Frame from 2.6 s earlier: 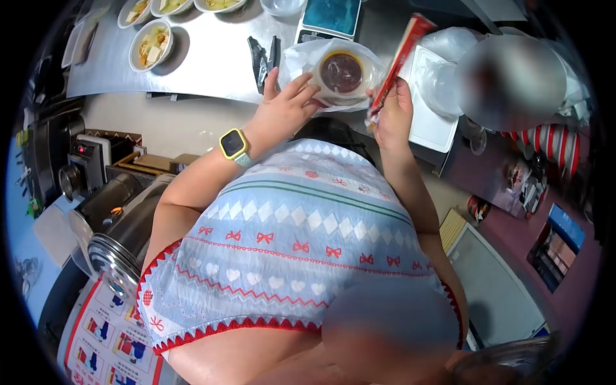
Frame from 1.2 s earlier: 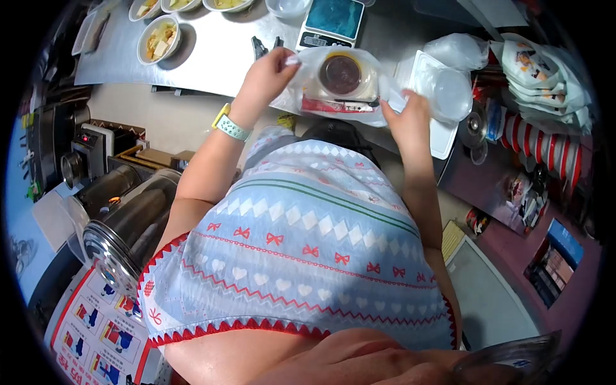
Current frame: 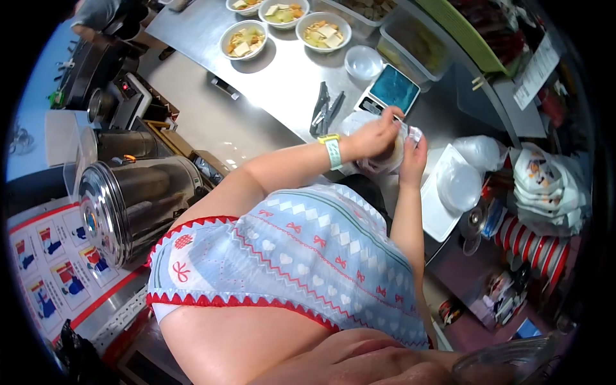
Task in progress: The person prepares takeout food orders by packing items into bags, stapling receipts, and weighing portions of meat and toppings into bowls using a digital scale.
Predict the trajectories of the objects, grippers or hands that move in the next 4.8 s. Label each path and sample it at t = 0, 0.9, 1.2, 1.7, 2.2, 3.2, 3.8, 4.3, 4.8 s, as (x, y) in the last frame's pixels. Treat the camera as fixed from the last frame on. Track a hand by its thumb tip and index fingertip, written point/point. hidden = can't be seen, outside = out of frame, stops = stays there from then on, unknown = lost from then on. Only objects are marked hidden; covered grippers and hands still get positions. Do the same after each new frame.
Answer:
white plastic takeout bag with food container: (373, 144) (371, 154) (371, 153) (374, 153) (377, 152) (372, 152) (375, 157) stops
left hand: (397, 124)/(400, 116) (405, 134)/(416, 136) (399, 140)/(411, 141) (389, 159)/(391, 148) (386, 143)/(386, 138) (393, 134)/(386, 127) (379, 140)/(369, 140) (392, 143)/(395, 148) (391, 161)/(400, 157)
right hand: (408, 139)/(410, 129) (395, 140)/(401, 128) (398, 143)/(401, 135) (402, 140)/(404, 139) (399, 163)/(396, 152) (408, 174)/(405, 179) (415, 171)/(411, 173) (405, 164)/(401, 153) (398, 158)/(396, 155)

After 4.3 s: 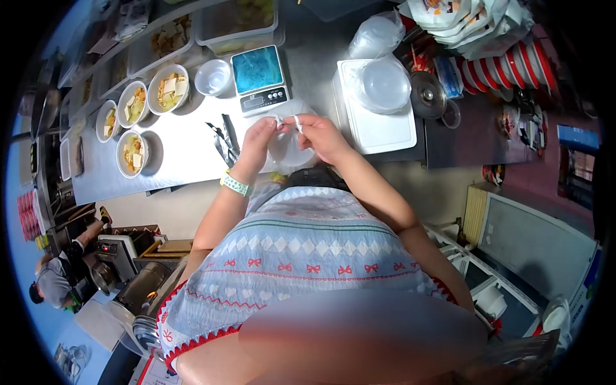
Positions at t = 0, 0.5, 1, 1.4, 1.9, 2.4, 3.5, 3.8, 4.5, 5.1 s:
long printed order receipt: outside outside outside outside outside (279, 47) (552, 173) (559, 105) (532, 41) (537, 53)
left hand: (274, 125)/(282, 124) (290, 138)/(294, 127) (259, 121)/(252, 121) (267, 139)/(264, 118) unknown
right hand: (302, 128)/(289, 124) (291, 130)/(288, 129) (309, 127)/(315, 128) (347, 18)/(342, 6) outside (315, 62)/(300, 58) (551, 160)/(554, 152) (558, 93)/(560, 88) (526, 36)/(522, 27) (525, 39)/(521, 33)

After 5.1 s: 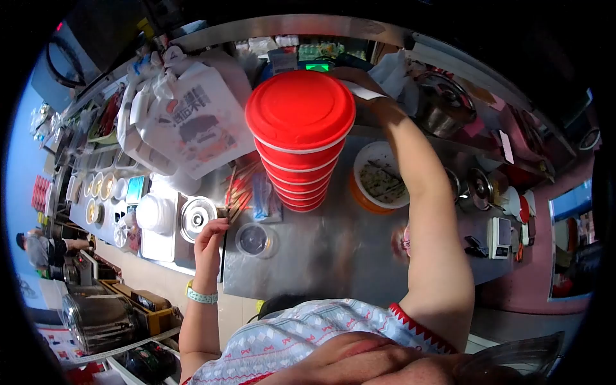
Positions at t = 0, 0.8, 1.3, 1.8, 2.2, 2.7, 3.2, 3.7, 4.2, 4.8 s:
long printed order receipt: (361, 90) (285, 248) (213, 259) (208, 260) (160, 275) (103, 294) (95, 252) (87, 255) (84, 244) (93, 240)
second printed order receipt: hidden hidden hidden (390, 113) (200, 274) (118, 320) (88, 241) (97, 110) (100, 101) hidden
left hand: (220, 235)/(227, 230) (284, 254)/(289, 249) (223, 277)/(223, 271) (214, 279)/(199, 262) (180, 309)/(175, 285) (113, 313)/(119, 309) (100, 270)/(104, 269) (88, 263)/(92, 263) (85, 253)/(89, 254) (92, 253)/(94, 250)
right hand: (332, 84)/(325, 78) (380, 150)/(359, 148) (286, 64)/(279, 47) (393, 115)/(399, 101) (200, 272)/(189, 250) (94, 287)/(89, 268) (84, 234)/(84, 224) (93, 108)/(98, 104) (95, 101)/(102, 96) (81, 211)/(86, 200)

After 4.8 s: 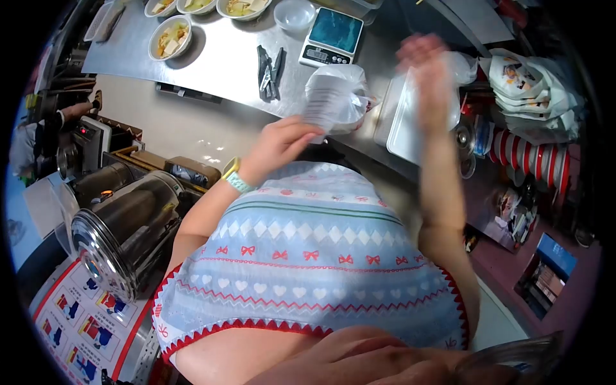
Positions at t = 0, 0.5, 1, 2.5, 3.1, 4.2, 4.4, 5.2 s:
white plastic takeout bag with food container: (338, 97) (335, 100) (324, 94) (322, 94) (325, 96) (324, 97) (325, 97) (421, 156)
long printed order receipt: (325, 108) (366, 141) (355, 120) (356, 118) (360, 124) (355, 122) (355, 122) (463, 233)
black plier stapler: (269, 73) (269, 73) (269, 73) (409, 101) (391, 103) (369, 70) stops
left hand: (313, 138)/(318, 132) (374, 101)/(372, 89) (357, 90)/(357, 86) (358, 95)/(359, 90) (358, 97)/(362, 92) (320, 95)/(324, 83) (329, 86)/(332, 77) (488, 171)/(483, 165)
right hand: (429, 63)/(425, 41) (381, 125)/(379, 118) (357, 112)/(360, 114) (440, 98)/(431, 84) (420, 103)/(407, 91) (363, 52)/(392, 59) (371, 55)/(392, 53) (468, 366)/(464, 359)

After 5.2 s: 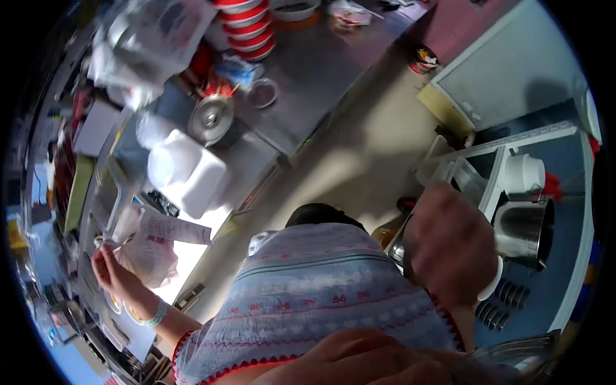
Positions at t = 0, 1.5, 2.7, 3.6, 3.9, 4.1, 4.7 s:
white plastic takeout bag with food container: (144, 250) outside outside hidden hidden hidden hidden
long printed order receipt: (177, 229) outside hidden hidden hidden hidden hidden
left hand: (103, 251)/(106, 247) outside outside (491, 37)/(491, 39) (495, 63)/(492, 63) (497, 59)/(493, 50) unknown
right hand: (460, 301)/(437, 286) (504, 40)/(508, 47) (477, 31)/(478, 38) (466, 42)/(469, 50) (460, 49)/(461, 53) (422, 29)/(423, 34) (345, 104)/(345, 114)

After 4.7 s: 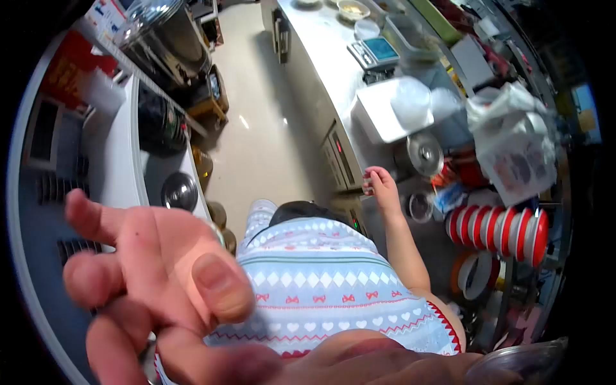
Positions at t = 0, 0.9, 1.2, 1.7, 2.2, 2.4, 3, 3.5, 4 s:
white bowl of tofu and vegetables: hidden outside outside outside (381, 24) (382, 23) (382, 23) (382, 23) hidden
left hand: (207, 324)/(199, 348) outside outside outside (361, 24)/(361, 28) (329, 19)/(328, 24) (307, 3)/(306, 5) outside outside
right hand: (372, 172)/(367, 171) (332, 22)/(330, 25) (355, 21)/(366, 22) (378, 51)/(385, 60) (355, 58)/(359, 60) (359, 59)/(356, 59) (357, 31)/(357, 33) outside outside

